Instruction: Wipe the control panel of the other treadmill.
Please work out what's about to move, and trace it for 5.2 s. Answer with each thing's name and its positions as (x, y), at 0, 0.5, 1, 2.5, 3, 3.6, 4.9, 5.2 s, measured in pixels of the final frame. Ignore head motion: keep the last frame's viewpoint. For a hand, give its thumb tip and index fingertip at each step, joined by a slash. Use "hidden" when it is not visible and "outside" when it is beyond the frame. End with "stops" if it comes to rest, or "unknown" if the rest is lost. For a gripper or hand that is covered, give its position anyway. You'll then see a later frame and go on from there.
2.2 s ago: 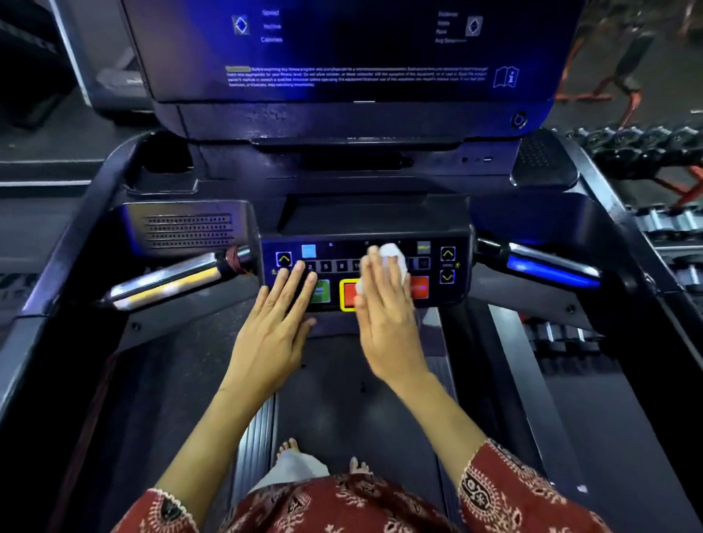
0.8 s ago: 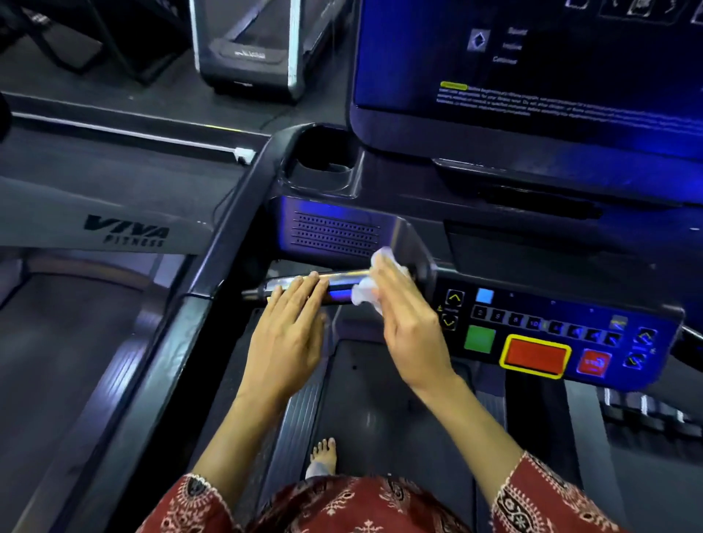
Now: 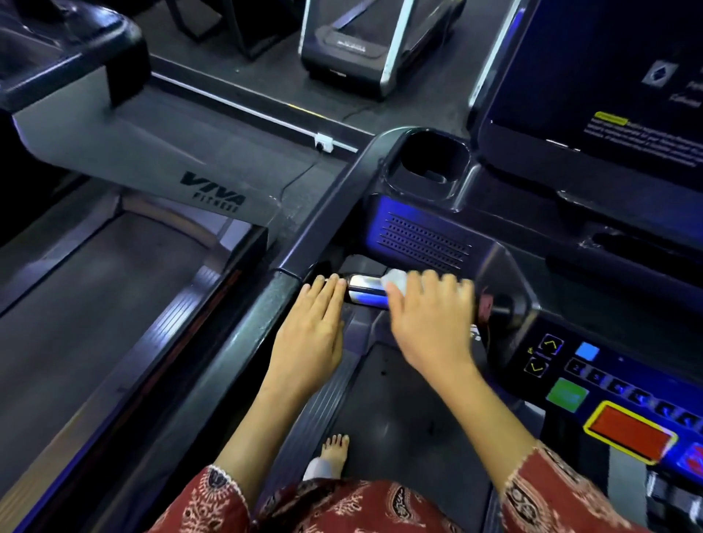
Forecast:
white cleaning wipe: (401, 284) (260, 315) (245, 308) (365, 185) (371, 179) (416, 198) (578, 285) (696, 335)
left hand: (331, 319)/(331, 288) (251, 370)/(233, 337) (245, 376)/(223, 346) (331, 213)/(321, 185) (356, 176)/(350, 149) (386, 191)/(382, 177) (550, 292)/(543, 259) (599, 306)/(572, 277)
right hand: (386, 282)/(407, 284) (253, 340)/(242, 310) (251, 311)/(249, 301) (357, 199)/(361, 177) (376, 183)/(378, 158) (401, 197)/(416, 194) (563, 283)/(553, 260) (646, 322)/(625, 305)

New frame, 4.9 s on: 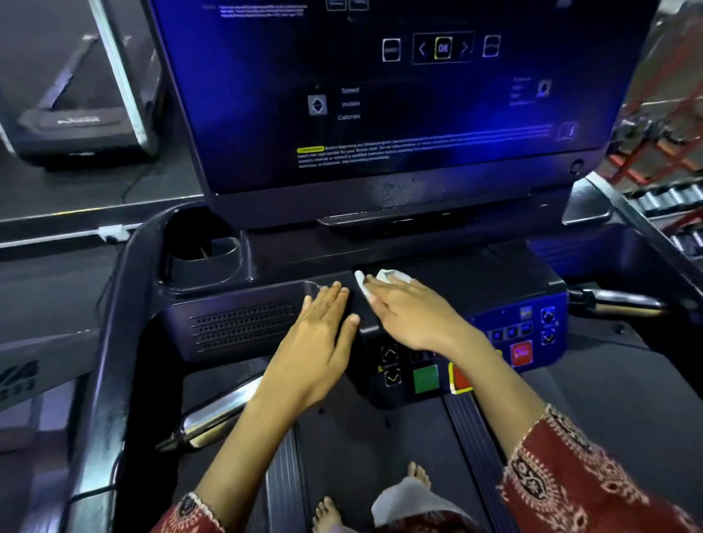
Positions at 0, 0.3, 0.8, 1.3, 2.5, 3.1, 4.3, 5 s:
white cleaning wipe: (382, 281) (468, 266) (469, 280) (507, 306) (457, 335) (401, 365) (521, 328) outside
left hand: (360, 317)/(345, 279) (398, 303)/(374, 279) (403, 306)/(372, 294) (433, 354)/(419, 307) (382, 392)/(349, 341) (381, 398)/(348, 345) (468, 354)/(433, 313) outside
right hand: (371, 289)/(355, 270) (438, 278)/(422, 268) (461, 297)/(444, 289) (498, 342)/(500, 303) (435, 359)/(437, 316) (409, 395)/(396, 358) (525, 352)/(523, 317) outside

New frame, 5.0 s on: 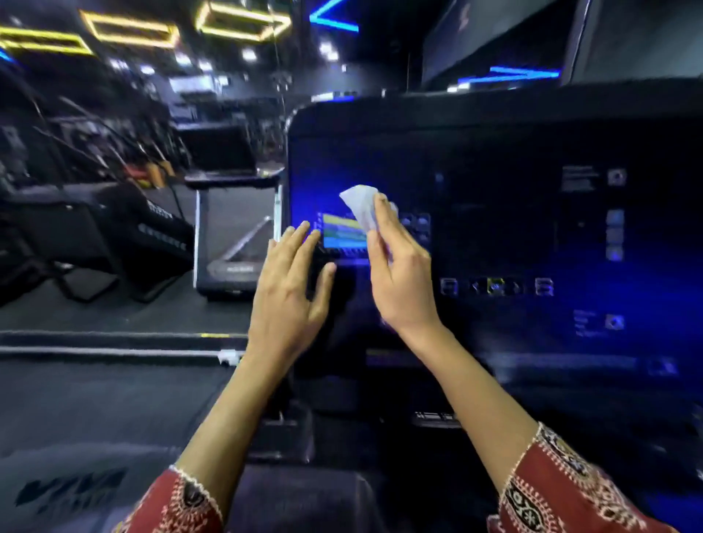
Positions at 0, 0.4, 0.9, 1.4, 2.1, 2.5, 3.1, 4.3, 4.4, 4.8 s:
white cleaning wipe: (366, 209) (313, 143) (319, 121) (420, 124) (477, 116) (543, 119) (664, 112) (647, 221) outside (646, 182)
left hand: (328, 261)/(312, 232) (289, 176)/(276, 132) (298, 160)/(290, 117) (331, 157)/(327, 124) (443, 152)/(430, 116) (509, 149)/(492, 112) (602, 159)/(584, 115) (555, 209)/(545, 168) (549, 217)/(539, 174) (517, 240)/(506, 196)
right hand: (375, 231)/(380, 202) (302, 162)/(298, 130) (315, 126)/(331, 90) (408, 132)/(437, 94) (489, 129)/(496, 86) (546, 130)/(567, 81) (665, 127)/(702, 87) (650, 235)/(656, 194) (681, 200)/outside (617, 202)/(632, 164)

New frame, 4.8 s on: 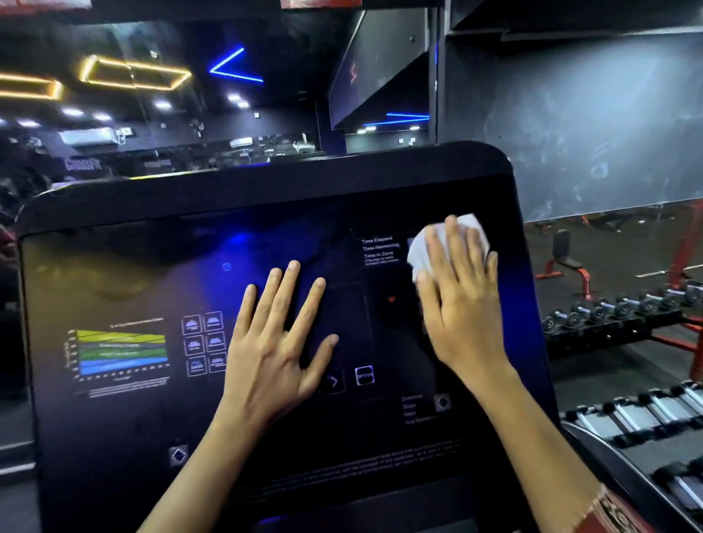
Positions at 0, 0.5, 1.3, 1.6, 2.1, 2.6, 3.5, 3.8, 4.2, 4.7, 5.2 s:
white cleaning wipe: (446, 246) (401, 230) (333, 331) (326, 320) (329, 365) (334, 421) (535, 417) (433, 378) (428, 378) (439, 328) (481, 279)
left hand: (329, 326)/(312, 276) (283, 329)/(259, 278) (263, 354)/(244, 303) (267, 385)/(250, 333) (271, 430)/(254, 377) (275, 452)/(259, 400) (354, 444)/(341, 390) (372, 427)/(359, 374) (385, 409)/(370, 355) (406, 372)/(392, 318) (433, 346)/(416, 293)
right hand: (423, 270)/(433, 228) (369, 251)/(385, 210) (341, 349)/(334, 303) (312, 349)/(315, 300) (312, 413)/(307, 360) (318, 458)/(311, 405) (497, 443)/(510, 397) (424, 403)/(423, 355) (417, 406)/(411, 359) (436, 341)/(440, 294) (459, 297)/(487, 250)

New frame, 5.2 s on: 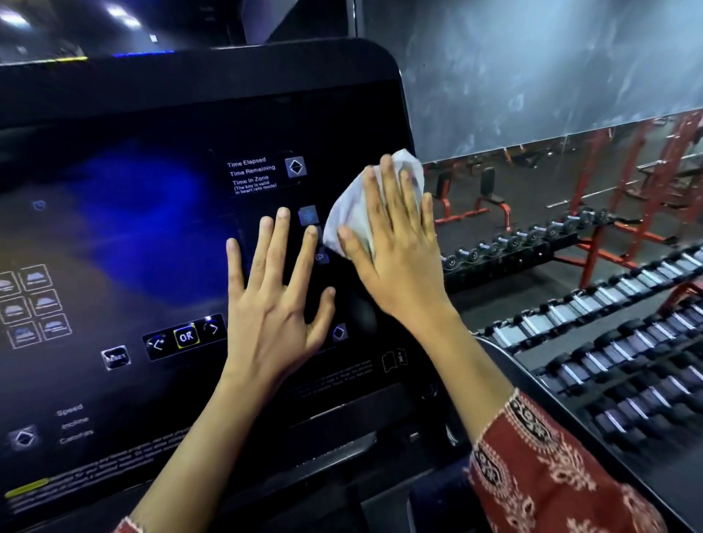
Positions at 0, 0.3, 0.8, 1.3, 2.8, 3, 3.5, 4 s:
white cleaning wipe: (371, 202) (409, 291) (423, 351) (395, 393) (333, 484) (253, 525) (238, 532) outside
left hand: (324, 278)/(302, 223) (347, 321)/(326, 266) (331, 395)/(321, 340) (287, 448)/(278, 392) (187, 497)/(183, 442) (186, 498)/(182, 443) outside/(82, 493) outside/(24, 521)
right hand: (348, 223)/(377, 171) (384, 321)/(426, 277) (406, 372)/(432, 327) (394, 427)/(384, 380) (348, 456)/(335, 444) (249, 502)/(244, 489) (242, 523)/(222, 498) outside

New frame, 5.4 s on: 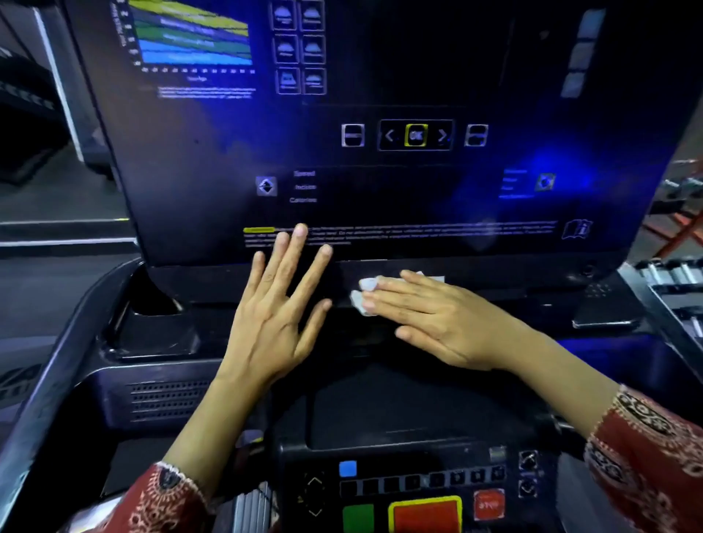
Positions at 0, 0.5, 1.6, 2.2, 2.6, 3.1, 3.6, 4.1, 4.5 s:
white cleaning wipe: (382, 295) (519, 284) (331, 275) (187, 268) (181, 245) (254, 191) (334, 110) (400, 25) outside
left hand: (325, 292)/(318, 239) (379, 287)/(376, 235) (258, 285)/(233, 237) (178, 291)/(136, 237) (177, 271)/(142, 219) (228, 212)/(200, 146) (279, 131)/(265, 53) (306, 56)/outside (307, 38)/outside
right hand: (396, 318)/(369, 287) (542, 304)/(509, 272) (355, 271)/(313, 265) (202, 252)/(177, 249) (201, 252)/(161, 226) (270, 173)/(273, 128) (351, 97)/(370, 35) (426, 22)/outside outside

